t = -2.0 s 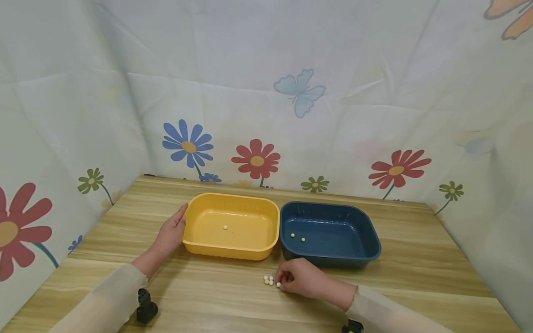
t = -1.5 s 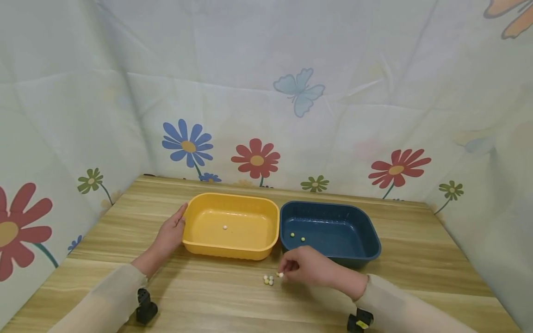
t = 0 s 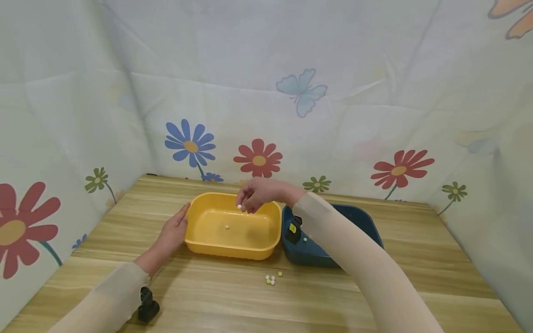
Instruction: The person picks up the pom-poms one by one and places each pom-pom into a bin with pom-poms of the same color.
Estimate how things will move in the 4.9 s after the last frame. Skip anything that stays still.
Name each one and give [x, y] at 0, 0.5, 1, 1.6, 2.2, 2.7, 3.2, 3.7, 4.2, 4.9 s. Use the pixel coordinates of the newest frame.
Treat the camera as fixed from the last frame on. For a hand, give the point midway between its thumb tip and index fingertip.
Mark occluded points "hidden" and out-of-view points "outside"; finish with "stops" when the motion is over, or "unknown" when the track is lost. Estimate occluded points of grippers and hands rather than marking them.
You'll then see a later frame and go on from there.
white pom-pom: [239, 206] [224, 210] [217, 213] [215, 224] stops
right hand: [237, 208] [222, 210] [215, 213] [212, 223] [212, 224] [213, 221] [213, 206] [229, 207] [252, 216] [275, 244]

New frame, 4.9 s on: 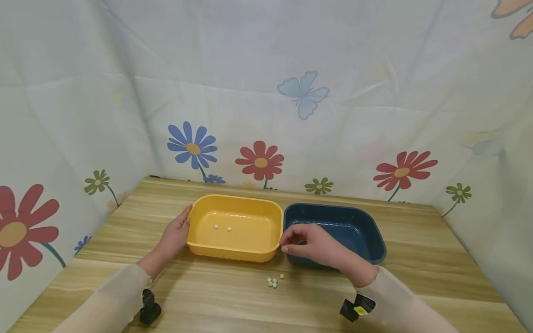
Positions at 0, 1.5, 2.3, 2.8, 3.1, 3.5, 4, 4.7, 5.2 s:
yellow pom-pom: [281, 276] [283, 275] [284, 280] [290, 279] [296, 266] [306, 241] [319, 222] [319, 224] [319, 232]
right hand: [276, 246] [280, 275] [280, 278] [285, 278] [290, 264] [301, 241] [312, 223] [315, 225] [313, 231]

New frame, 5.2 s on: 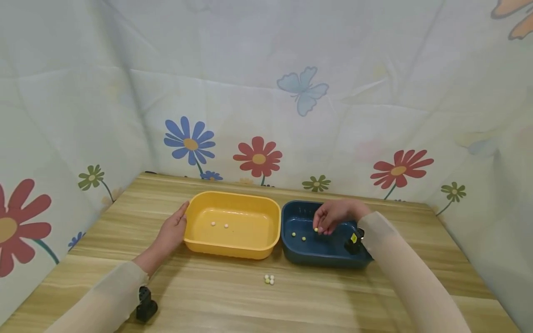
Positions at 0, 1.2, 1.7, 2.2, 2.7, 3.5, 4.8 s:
right hand: [310, 229] [310, 234] [309, 233] [312, 221] [310, 217] [283, 263] [269, 282]

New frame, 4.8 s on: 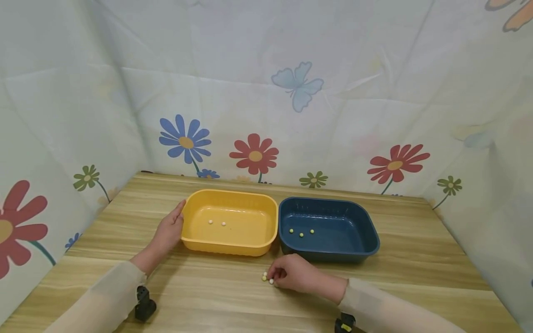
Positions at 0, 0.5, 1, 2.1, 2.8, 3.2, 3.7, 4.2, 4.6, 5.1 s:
white pom-pom: [272, 281] [273, 280] [269, 268] [245, 217] [234, 212] [234, 216] [233, 220] [235, 225] stops
right hand: [267, 279] [268, 278] [266, 267] [241, 217] [231, 211] [230, 215] [229, 220] stops

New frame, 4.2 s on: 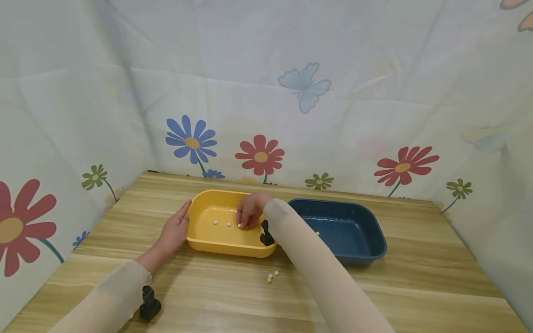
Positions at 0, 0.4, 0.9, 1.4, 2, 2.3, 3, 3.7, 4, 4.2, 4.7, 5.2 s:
right hand: [236, 225] [237, 225] [237, 222] [236, 209] [247, 211] [258, 220] [274, 248] [275, 269] [275, 271] stops

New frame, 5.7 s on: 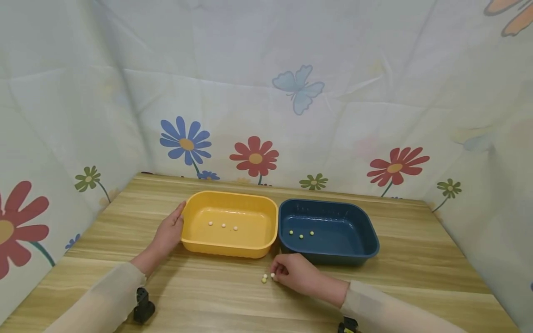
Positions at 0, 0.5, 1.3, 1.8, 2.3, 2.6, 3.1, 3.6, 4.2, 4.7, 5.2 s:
white pom-pom: [272, 275] [274, 257] [240, 219] [224, 216] [219, 222] [218, 229] [218, 234] stops
right hand: [269, 273] [270, 258] [237, 220] [222, 216] [217, 221] [216, 228] [215, 234] [215, 235] [216, 226] [221, 210] [239, 209]

